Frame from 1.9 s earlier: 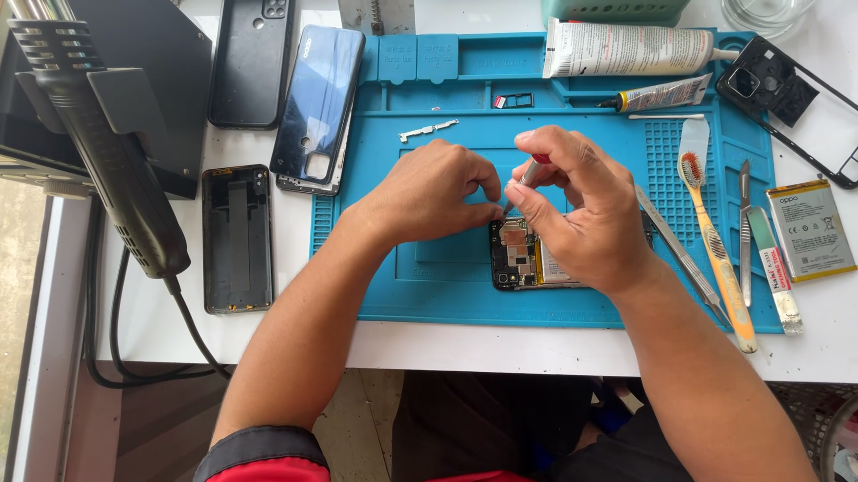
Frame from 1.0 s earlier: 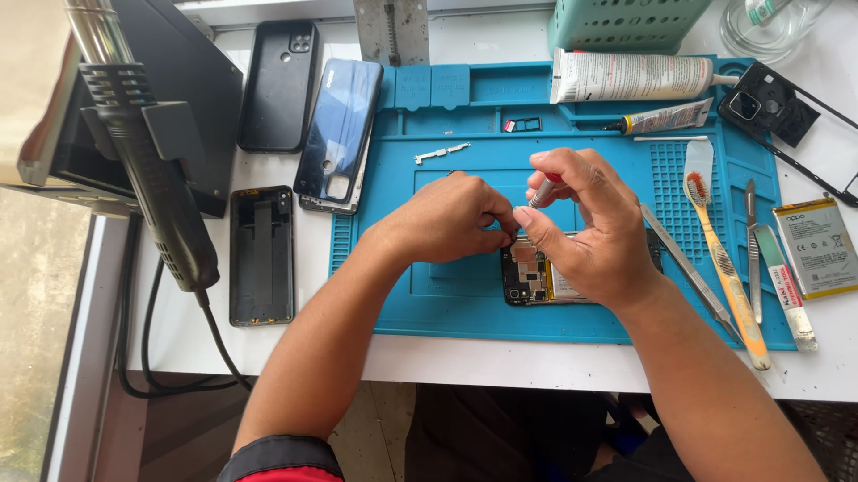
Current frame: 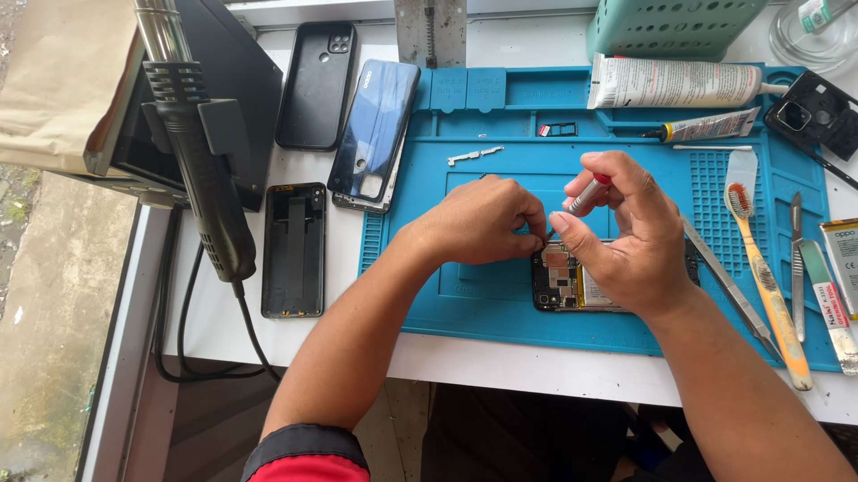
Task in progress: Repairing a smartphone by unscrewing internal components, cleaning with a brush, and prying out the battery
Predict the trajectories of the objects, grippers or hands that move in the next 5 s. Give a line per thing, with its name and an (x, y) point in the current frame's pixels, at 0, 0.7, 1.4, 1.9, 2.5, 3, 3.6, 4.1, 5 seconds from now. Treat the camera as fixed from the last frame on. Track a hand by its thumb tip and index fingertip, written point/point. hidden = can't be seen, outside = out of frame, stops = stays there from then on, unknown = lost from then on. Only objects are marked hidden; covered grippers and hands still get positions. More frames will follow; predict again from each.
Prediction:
silver screwdriver with red cap: (578, 205) (580, 204) (582, 206) (582, 206) (581, 207) (588, 205) (584, 207) (589, 192) (594, 186)
right hand: (557, 220)/(586, 163) (570, 216)/(586, 167) (565, 212)/(583, 170) (572, 217)/(589, 164) (569, 219)/(589, 164) (577, 215)/(597, 161) (573, 218)/(594, 163) (579, 191)/(620, 128) (590, 187)/(631, 122)

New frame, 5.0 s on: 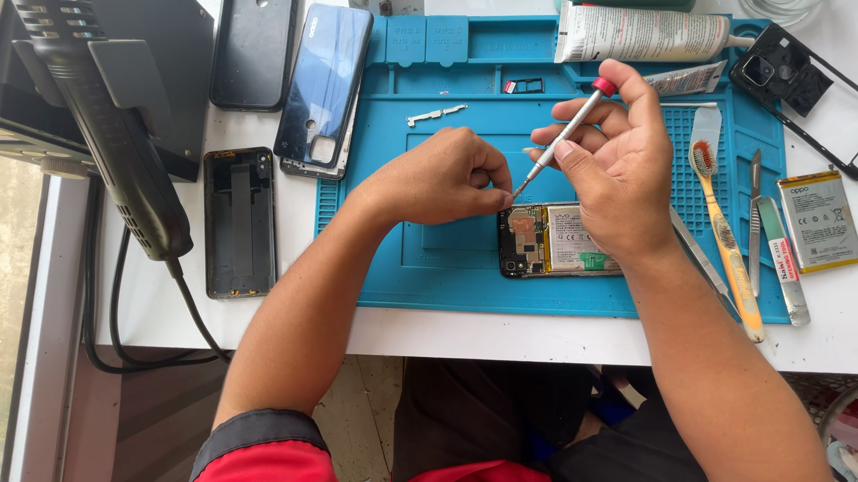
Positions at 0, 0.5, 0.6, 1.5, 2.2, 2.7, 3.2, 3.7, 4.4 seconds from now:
silver screwdriver with red cap: (560, 139) (583, 134) (580, 138) (564, 191) (565, 191) (565, 195) (567, 199) (565, 201) (573, 200)
left hand: (505, 201)/(502, 210) (440, 143)/(443, 144) (444, 145)/(442, 145) (497, 237)/(501, 211) (497, 235)/(502, 213) (497, 238)/(502, 213) (499, 238)/(501, 213) (499, 238)/(500, 215) (506, 230)/(498, 222)
right hand: (556, 140)/(599, 67) (579, 130)/(628, 59) (576, 131)/(621, 62) (572, 177)/(546, 119) (570, 177)/(546, 120) (570, 177)/(544, 119) (577, 181)/(543, 121) stops

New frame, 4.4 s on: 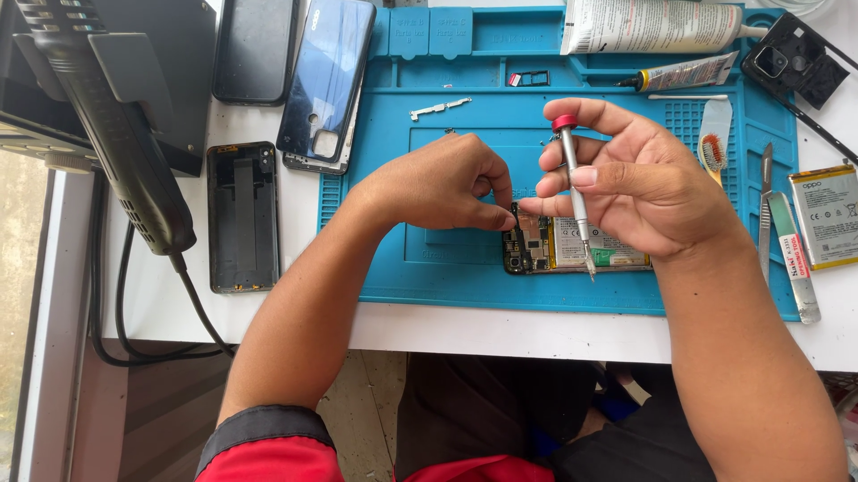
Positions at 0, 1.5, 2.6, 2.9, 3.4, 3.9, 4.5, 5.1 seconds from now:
silver screwdriver with red cap: (578, 195) (589, 187) (591, 179) (597, 182) (592, 179) (581, 185) stops
small black plastic motherboard cover: (517, 237) (502, 179) (498, 106) (492, 109) stops
left hand: (510, 226)/(501, 218) (507, 155)/(489, 171) (491, 101)/(464, 125) (521, 155)/(492, 162) (522, 160)/(491, 167) stops
right hand: (579, 180)/(549, 114) (590, 166)/(563, 103) (589, 150)/(567, 101) (574, 160)/(554, 119) (549, 206)/(541, 138) (534, 227)/(530, 155) (554, 206)/(526, 143) (553, 206)/(529, 151)

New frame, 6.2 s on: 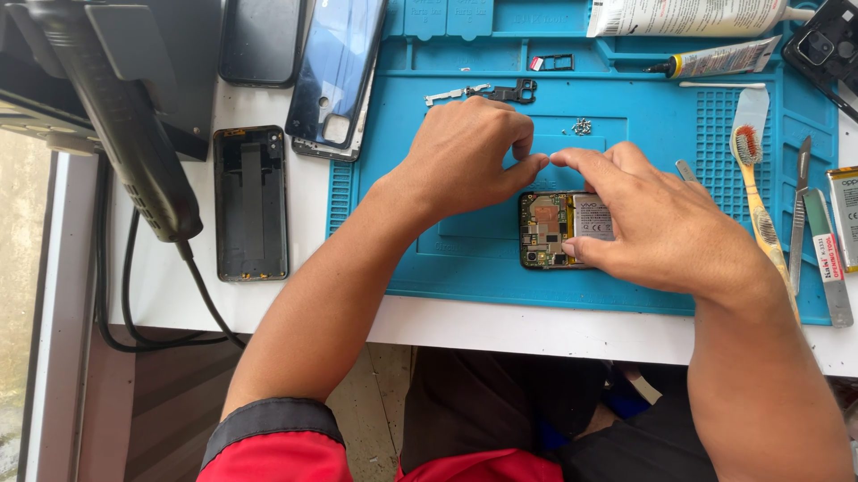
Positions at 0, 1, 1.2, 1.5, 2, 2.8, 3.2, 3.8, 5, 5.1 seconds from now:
silver screwdriver with red cap: hidden hidden hidden hidden hidden (617, 199) (618, 199) (606, 182) stops
right hand: (570, 247)/(557, 161) (552, 251)/(555, 167) (554, 250)/(556, 167) (549, 250)/(557, 167) (561, 253)/(552, 173) (563, 252)/(560, 175) (569, 249)/(557, 177) (568, 209)/(563, 158) (555, 209)/(550, 162) (572, 206)/(554, 164)

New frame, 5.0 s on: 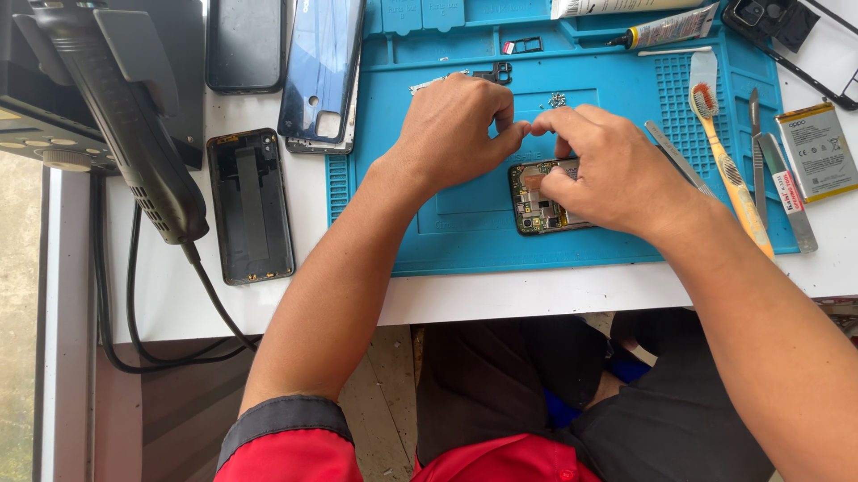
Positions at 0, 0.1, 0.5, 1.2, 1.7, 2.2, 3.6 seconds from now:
silver screwdriver with red cap: (585, 148) (585, 148) (592, 146) (606, 154) (614, 156) (708, 183) (688, 212)
left hand: (517, 128)/(496, 136) (529, 133)/(499, 141) (532, 174)/(536, 174) (554, 203)/(548, 180) (560, 204)/(540, 187) (565, 202)/(551, 174) (552, 155)/(544, 162)
right hand: (545, 174)/(535, 133) (561, 169)/(539, 134) (567, 166)/(544, 122) (560, 170)/(558, 122) (576, 160)/(570, 111) (688, 191)/(720, 112) (733, 209)/(758, 182)

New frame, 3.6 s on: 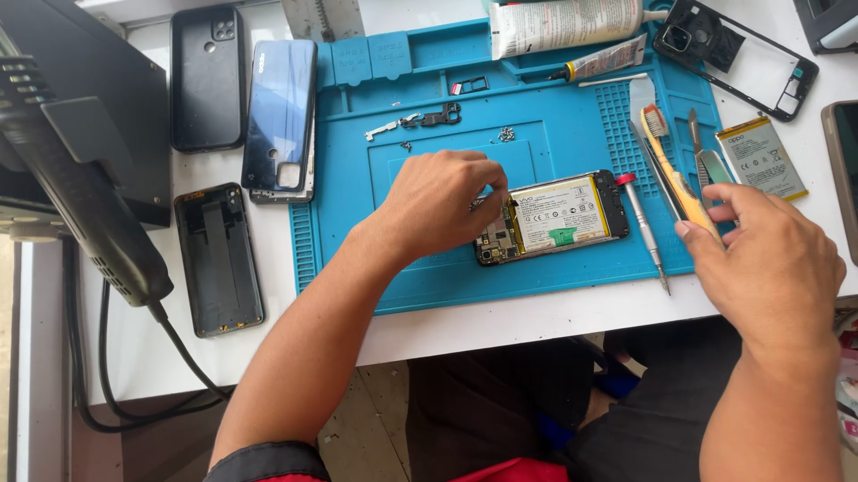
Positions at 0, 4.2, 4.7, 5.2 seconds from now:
left hand: (500, 190)/(496, 196) (476, 167)/(469, 172) (479, 167)/(471, 173) (483, 166)/(462, 178)

